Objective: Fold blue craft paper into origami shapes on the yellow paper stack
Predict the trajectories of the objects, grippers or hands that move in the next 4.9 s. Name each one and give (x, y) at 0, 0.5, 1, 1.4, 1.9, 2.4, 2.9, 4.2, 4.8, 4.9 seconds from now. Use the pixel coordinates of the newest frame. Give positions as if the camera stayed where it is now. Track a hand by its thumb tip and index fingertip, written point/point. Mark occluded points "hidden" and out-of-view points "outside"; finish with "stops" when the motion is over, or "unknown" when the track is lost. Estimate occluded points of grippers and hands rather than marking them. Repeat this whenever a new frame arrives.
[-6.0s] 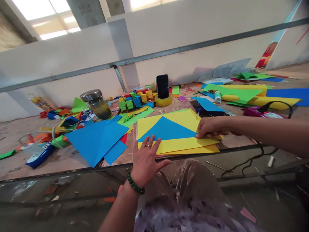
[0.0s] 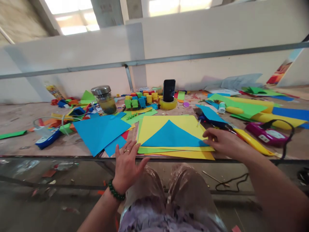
blue origami paper sheet: (171, 136) (169, 130) (162, 138) (181, 135) (175, 145) (180, 148) (175, 138) (178, 141) (186, 141) (186, 142)
left hand: (149, 154)/(143, 143) (159, 145)/(149, 126) (156, 136)/(157, 135) (170, 154)/(171, 141) (167, 151)/(160, 141) (164, 187)/(164, 145) (157, 145)/(152, 134) (163, 139)/(155, 122) (164, 132)/(164, 132) (163, 131)/(163, 133)
right hand: (201, 138)/(202, 138) (174, 121)/(176, 122) (179, 124)/(169, 122) (193, 132)/(189, 134) (186, 150)/(192, 146) (196, 144)/(204, 145) (192, 136)/(196, 140) (191, 138)/(197, 131) (203, 129)/(203, 130) (204, 129)/(204, 129)

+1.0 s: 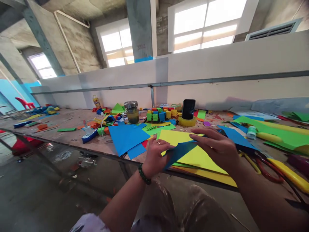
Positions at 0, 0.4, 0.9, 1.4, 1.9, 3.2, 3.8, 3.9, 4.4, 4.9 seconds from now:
blue origami paper sheet: (180, 151) (197, 152) (191, 162) (197, 166) (192, 156) (195, 160) (203, 160) (203, 161) (201, 163) (200, 164)
left hand: (174, 149)/(175, 149) (186, 168)/(187, 155) (183, 165)/(177, 155) (178, 200)/(181, 160) (173, 159)/(169, 148) (180, 155)/(173, 138) (182, 146)/(181, 147) (181, 145)/(180, 147) (177, 146)/(176, 150) (176, 148)/(173, 151)
right hand: (196, 141)/(187, 138) (211, 151)/(207, 153) (203, 170)/(210, 167) (215, 166)/(225, 169) (210, 157)/(216, 163) (210, 160)/(217, 154) (222, 151)/(223, 153) (224, 152)/(225, 152) (226, 157)/(225, 156) (233, 158)/(227, 155)

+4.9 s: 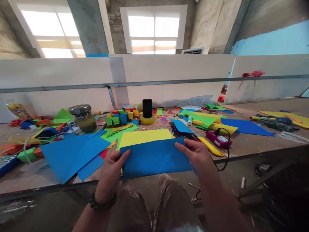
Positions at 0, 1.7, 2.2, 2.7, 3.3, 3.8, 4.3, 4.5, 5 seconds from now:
blue origami paper sheet: (154, 158) (155, 160) (153, 160) (155, 154) (148, 150) (151, 150) (145, 150) (149, 149) (148, 148)
left hand: (132, 150)/(131, 153) (130, 151)/(129, 156) (129, 151)/(125, 163) (125, 145)/(117, 159) (132, 148)/(135, 138) (135, 151)/(148, 152) (134, 153)/(146, 152) (134, 155)/(147, 153) (134, 158)/(148, 156)

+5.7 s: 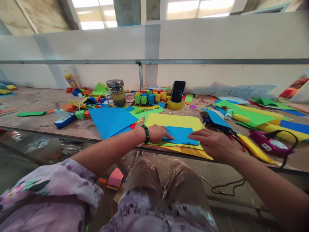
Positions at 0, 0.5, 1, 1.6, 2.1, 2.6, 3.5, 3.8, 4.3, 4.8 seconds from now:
blue origami paper sheet: (180, 135) (175, 134) (172, 135) (173, 136) (177, 136) (174, 136) (173, 136) (173, 137) (168, 134) (168, 135)
left hand: (161, 139)/(174, 140) (163, 146)/(171, 144) (149, 146)/(156, 145) (148, 147)/(154, 147) (180, 156)/(175, 141) (160, 149)/(157, 141) (164, 152)/(159, 140) (164, 153)/(158, 141) (168, 161)/(161, 141) (164, 160)/(161, 141)
right hand: (202, 140)/(190, 141) (187, 143)/(179, 145) (180, 144)/(172, 143) unknown

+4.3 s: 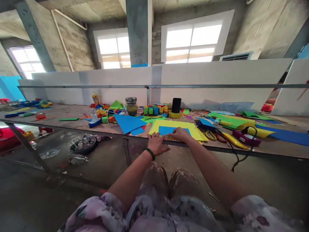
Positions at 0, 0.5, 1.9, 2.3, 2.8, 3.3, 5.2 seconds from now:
blue origami paper sheet: (170, 131) (170, 132) (183, 132) (179, 148) (178, 142) (177, 140) (179, 135)
left hand: (171, 149)/(165, 136) (168, 150)/(165, 136) (160, 139)/(155, 133) (166, 142)/(165, 144) (168, 149)/(166, 152) (174, 151)/(169, 152) (164, 140)/(168, 138)
right hand: (168, 135)/(174, 138) (172, 137)/(177, 137) (193, 128)/(193, 130) (195, 139)/(195, 142) (179, 148)/(179, 143) (173, 148)/(175, 142) unknown

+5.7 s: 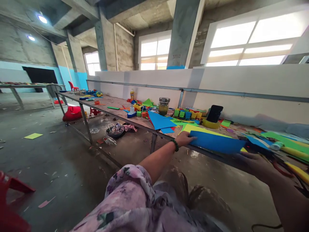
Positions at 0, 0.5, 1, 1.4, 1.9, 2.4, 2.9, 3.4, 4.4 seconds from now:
blue origami paper sheet: (216, 143) (212, 156) (218, 170) (222, 175) (224, 179) (221, 183) (222, 184) (225, 186) (220, 186)
left hand: (201, 138)/(188, 140) (194, 148)/(192, 150) (199, 161)/(191, 149) (198, 156)/(198, 157) (198, 157)/(196, 158) (196, 159)/(188, 163) (196, 161)/(188, 162) (196, 160)/(188, 166) (197, 162)/(191, 168)

